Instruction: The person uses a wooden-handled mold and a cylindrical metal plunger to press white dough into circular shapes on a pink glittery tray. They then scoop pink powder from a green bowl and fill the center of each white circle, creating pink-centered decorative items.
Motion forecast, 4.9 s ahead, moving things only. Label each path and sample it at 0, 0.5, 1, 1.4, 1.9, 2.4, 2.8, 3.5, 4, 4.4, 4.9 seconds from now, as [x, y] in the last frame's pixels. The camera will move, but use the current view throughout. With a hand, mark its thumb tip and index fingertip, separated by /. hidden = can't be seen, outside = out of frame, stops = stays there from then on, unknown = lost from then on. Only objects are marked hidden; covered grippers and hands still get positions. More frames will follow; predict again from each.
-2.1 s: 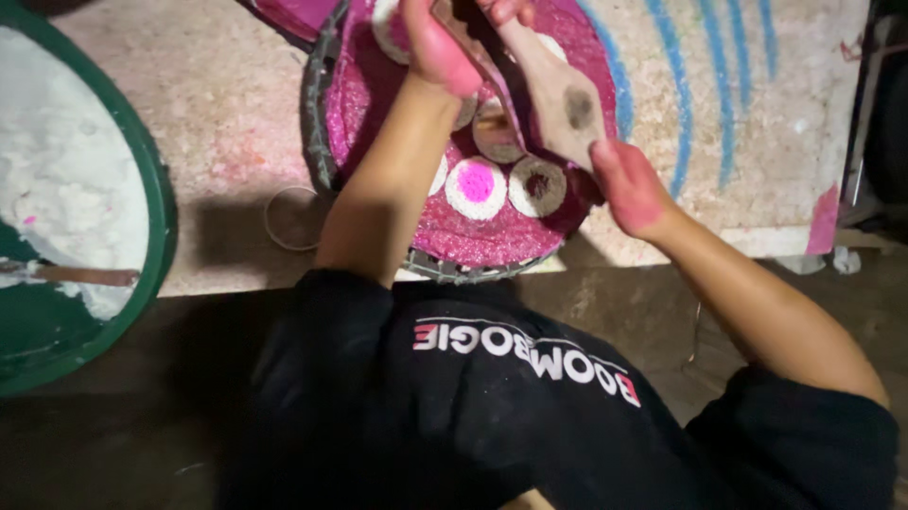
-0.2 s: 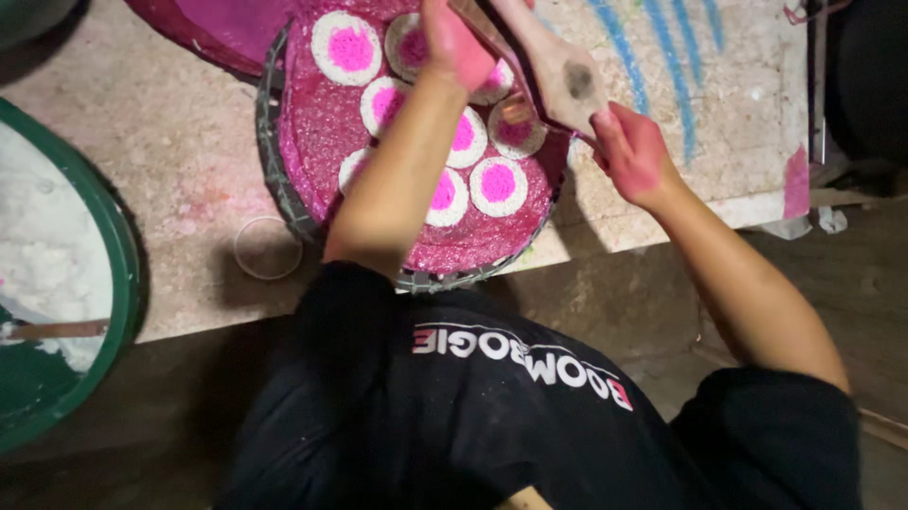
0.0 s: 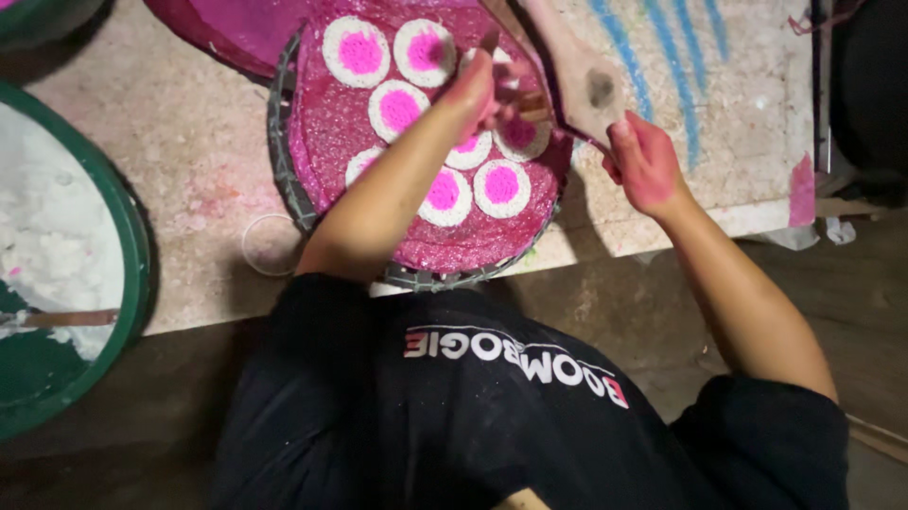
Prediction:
pink-stained wooden press with brass cylinder: [575, 78] [582, 2] outside outside outside stops
pink mesh mat with nine dough circles: [428, 135] [428, 135] [428, 135] [428, 135] [428, 135] [410, 138] [411, 142] [545, 82] [651, 38] outside outside
left hand: [490, 42]/[531, 74] [437, 200]/[429, 134] [171, 302]/[150, 257] [136, 295]/[142, 253] [218, 225]/[221, 192] [294, 180]/[275, 152] [319, 176]/[308, 178] [468, 60]/[461, 55] outside [474, 57]/[467, 36] [200, 280]/[174, 272]
right hand: [618, 122]/[608, 147] [601, 91]/[586, 83] outside [160, 8]/outside [547, 122]/[548, 111] [529, 97]/[539, 89] [530, 100]/[537, 76] [766, 30]/[778, 4] [873, 22]/outside [709, 124]/[717, 100] [478, 124]/[473, 101]

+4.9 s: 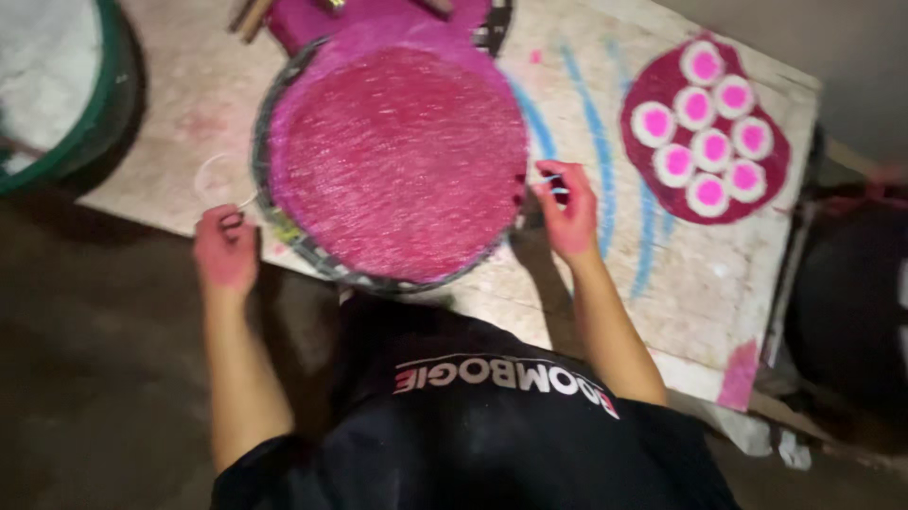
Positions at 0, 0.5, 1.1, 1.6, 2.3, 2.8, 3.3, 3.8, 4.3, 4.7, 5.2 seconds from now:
wooden press with white plunger and brass cylinder: [430, 7] [430, 7] outside [386, 42] [348, 149] [343, 149] [324, 136] [426, 131] [518, 173] [367, 183] [146, 339]
thin white plastic ring: [227, 181] [227, 181] [225, 161] [289, 143] [255, 146] [255, 146] [255, 146] [255, 146] [368, 136] [425, 124] [425, 124]
left hand: [247, 226]/[231, 210] [253, 242]/[246, 228] [202, 193]/[205, 185] [281, 172]/[283, 156] [191, 46]/[225, 71] [209, 64]/[231, 82] [181, 43]/[215, 73] [300, 128]/[294, 76] [339, 163]/[307, 67] [275, 241]/[333, 153] [82, 279]/[102, 272]
right hand: [538, 186]/[541, 168] [389, 162]/[397, 144] outside unknown

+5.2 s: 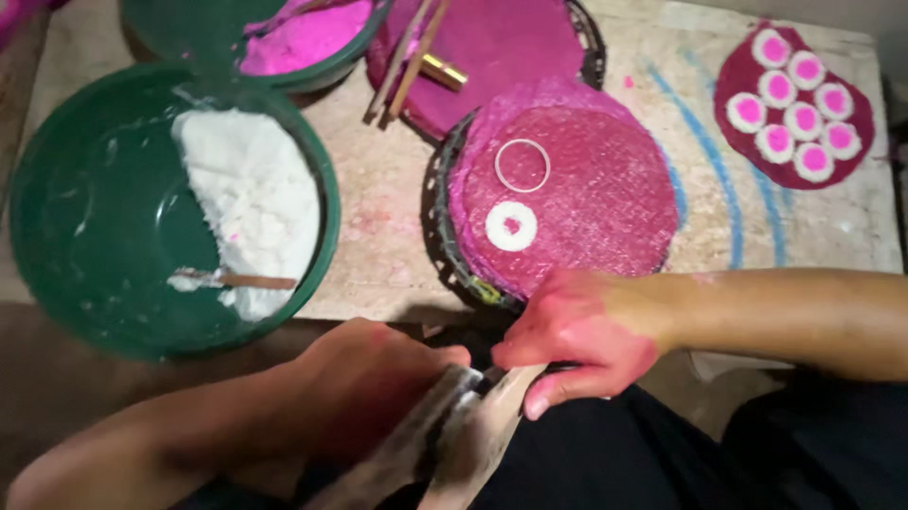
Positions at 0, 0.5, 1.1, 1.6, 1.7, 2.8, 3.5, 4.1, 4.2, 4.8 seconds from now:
wooden press with white plunger and brass cylinder: [461, 436] [331, 298] outside [1, 255] [20, 260] [11, 257] outside [105, 247] [98, 237] [38, 237]
wooden spatula coated in white dough: [244, 280] [244, 280] [244, 280] hidden hidden [179, 281] [163, 232] [124, 257] [116, 241] [81, 240]
left hand: [457, 396]/[455, 384] [336, 311]/[361, 275] [95, 310]/[81, 303] [37, 267]/outside [68, 265]/outside [64, 254]/outside outside [139, 251]/[117, 212] [125, 246]/[101, 207] [81, 258]/[10, 209]
right hand: [537, 412]/[539, 367] [515, 219]/[508, 207] [225, 192]/[189, 170] [200, 266]/[204, 262] [189, 249]/[194, 243] [215, 274]/[219, 270] [190, 223]/[196, 217] [147, 255]/[113, 241] [160, 239]/[123, 229] [131, 238]/[111, 216]

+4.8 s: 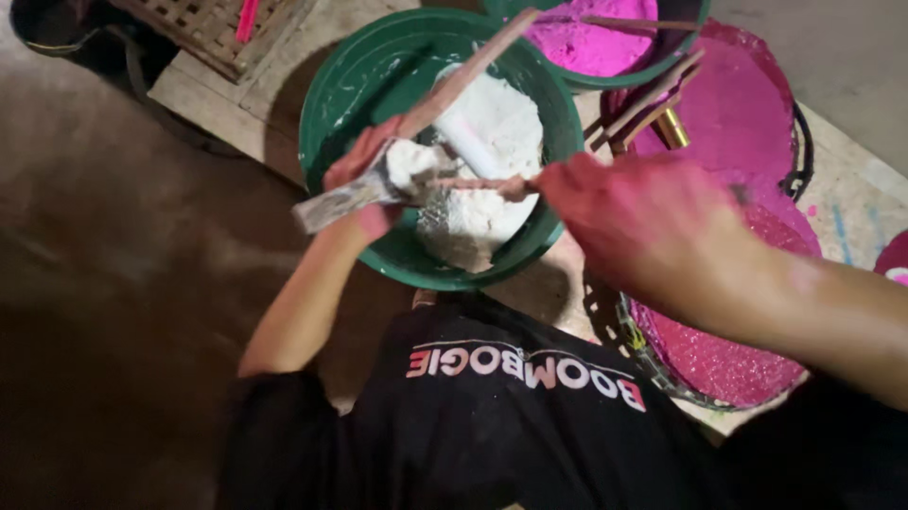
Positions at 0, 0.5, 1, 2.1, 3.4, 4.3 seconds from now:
wooden press with white plunger and brass cylinder: [411, 156] [409, 140] [378, 92] [551, 232] outside outside
round black basket tray with pink lining: [714, 290] [714, 290] [714, 290] [714, 290] [806, 293] [810, 307]
thin white plastic ring: [717, 237] [717, 237] [717, 237] [717, 237] [717, 237] [739, 265]
wooden spatula coated in white dough: [480, 184] [488, 175] [446, 188] hidden [767, 276] [767, 276]
left hand: [425, 185]/[411, 126] [430, 152]/[400, 102] [418, 116]/[383, 59] [504, 260]/[529, 230] [736, 240]/[742, 187] [726, 297]/[748, 275]
right hand: [566, 215]/[552, 186] [543, 201]/[532, 179] [492, 213]/[483, 185] [702, 199]/[706, 92] [858, 461]/[886, 424] outside

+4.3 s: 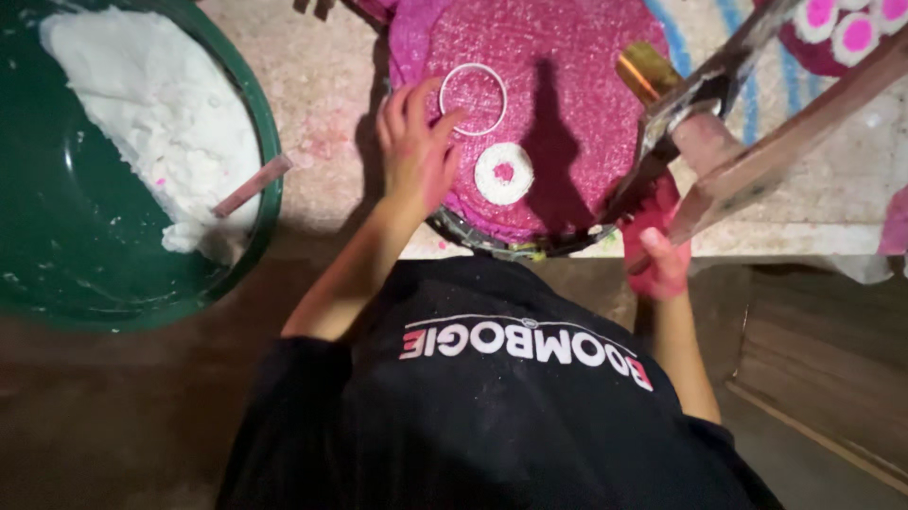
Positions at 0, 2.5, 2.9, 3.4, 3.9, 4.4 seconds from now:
wooden press with white plunger and brass cylinder: [709, 139] [483, 101] [629, 130] [749, 187] [751, 203] [729, 173]
round black basket tray with pink lining: [528, 113] [528, 113] [528, 113] [528, 113] [553, 128] [540, 118]
thin white plastic ring: [472, 99] [464, 128] [464, 128] [512, 79] [499, 71] [474, 114]
left hand: [454, 152]/[455, 117] [356, 13]/[405, 30] [491, 118]/[497, 48] [497, 128]/[506, 16] [423, 125]/[408, 76] [476, 157]/[480, 150]
right hand: [647, 239]/[653, 164] [534, 137]/[537, 176] [703, 180]/[633, 197] [777, 271]/[688, 220] [771, 279]/[692, 222] [763, 257]/[681, 211]

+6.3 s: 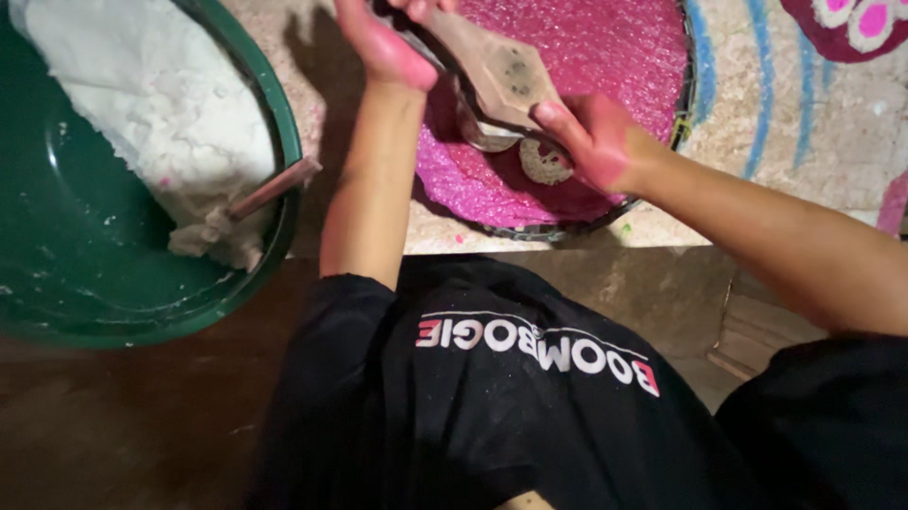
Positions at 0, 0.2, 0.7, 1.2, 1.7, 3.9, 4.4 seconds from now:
wooden press with white plunger and brass cylinder: [494, 79] [539, 90] [711, 143] [763, 178] [753, 126] [555, 27] [743, 94]
thin white plastic ring: [490, 120] [490, 120] [495, 111] [500, 6] [483, 48] [476, 91] [489, 83]
left hand: outside/[388, 4] outside/[449, 10] [497, 161]/[510, 43] [468, 17]/outside [472, 103]/[479, 79] unknown
right hand: [544, 108]/[544, 127] [600, 111]/[597, 140] [755, 216]/[678, 192] [780, 252]/[712, 242] [782, 197]/[691, 192] [625, 36]/[622, 89] [762, 169]/[694, 168]

